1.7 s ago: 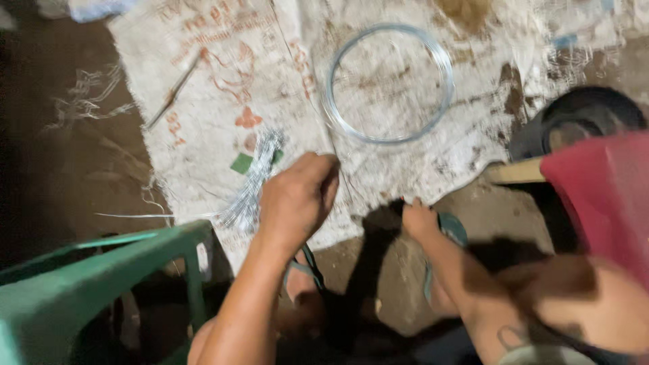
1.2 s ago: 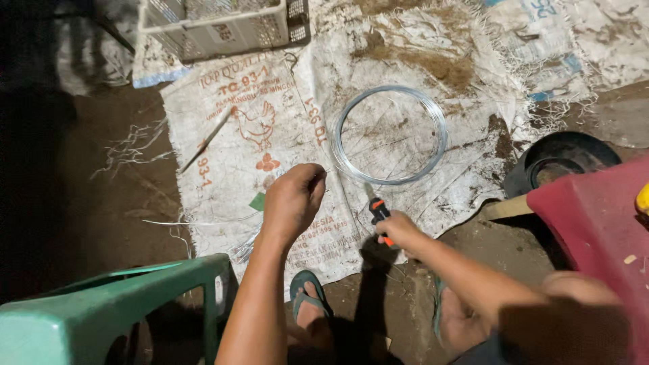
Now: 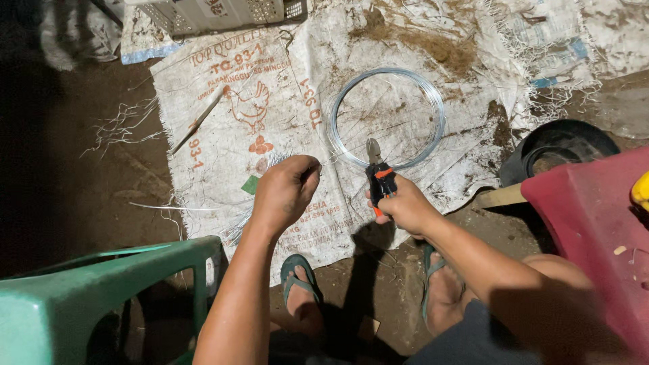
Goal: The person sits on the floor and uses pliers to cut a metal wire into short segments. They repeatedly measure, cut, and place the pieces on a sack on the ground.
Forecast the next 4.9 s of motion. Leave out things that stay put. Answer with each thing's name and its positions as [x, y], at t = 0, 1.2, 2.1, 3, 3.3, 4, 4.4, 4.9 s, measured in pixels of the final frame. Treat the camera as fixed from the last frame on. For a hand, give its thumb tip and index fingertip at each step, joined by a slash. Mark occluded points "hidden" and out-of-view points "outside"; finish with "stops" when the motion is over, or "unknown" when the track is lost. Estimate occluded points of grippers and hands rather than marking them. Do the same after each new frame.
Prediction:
black and orange cutting pliers: [379, 178] [381, 180] [396, 207] [417, 241] stops
thin strand of metal wire: [210, 209] [208, 208] [322, 168] [374, 170] [374, 167] [360, 156] [357, 161] [357, 167]
left hand: [316, 172]/[316, 168] [314, 175]/[314, 169] [321, 173]/[321, 167] [368, 176]/[372, 182] [369, 174]/[373, 178] [352, 165]/[352, 163] [351, 167]/[349, 162] [344, 175]/[350, 166]
right hand: [379, 204]/[371, 188] [380, 202]/[374, 190] [395, 218]/[409, 202] [376, 165]/[372, 168] [375, 158]/[371, 162] [384, 146]/[376, 142] [381, 150]/[379, 139] [372, 166]/[369, 157]

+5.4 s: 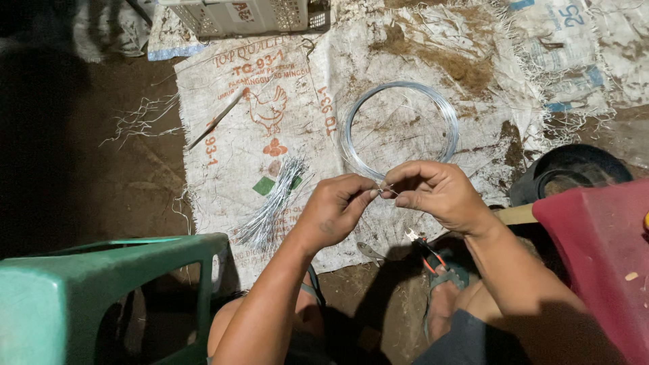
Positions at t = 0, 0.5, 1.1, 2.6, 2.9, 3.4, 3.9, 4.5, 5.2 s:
thin strand of metal wire: [381, 189] [383, 187] [382, 183] [381, 180] [373, 179] [372, 178] [366, 184] [382, 196] [379, 192]
left hand: [373, 194]/[378, 188] [372, 195]/[375, 188] [378, 187]/[382, 192] [381, 185]/[382, 188] [370, 183]/[371, 184] [367, 181]/[370, 188] [364, 185]/[360, 187] [380, 214]/[373, 214] [379, 205]/[375, 200]
right hand: [399, 200]/[389, 181] [400, 190]/[394, 176] [391, 185]/[386, 180] [386, 175]/[384, 176] [382, 179]/[377, 174] [380, 181]/[375, 179] [380, 194]/[371, 186] [392, 197]/[388, 191] [386, 189]/[382, 188]

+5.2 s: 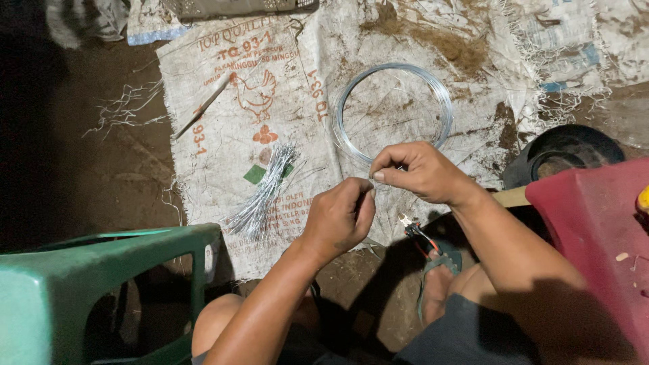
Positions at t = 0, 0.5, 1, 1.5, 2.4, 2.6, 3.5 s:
thin strand of metal wire: [372, 180] [358, 179] [373, 184] [360, 170] [378, 116] [388, 126] [368, 116]
left hand: [372, 194]/[368, 189] [351, 174]/[347, 171] [373, 194]/[370, 191] [354, 173]/[350, 173] [375, 121]/[381, 123] [382, 130]/[386, 127] [340, 112]/[349, 112]
right hand: [379, 177]/[375, 177] [364, 184]/[362, 185] [373, 177]/[370, 178] [371, 180]/[368, 178] [385, 108]/[382, 103] [393, 108]/[389, 106] [391, 107]/[387, 115]

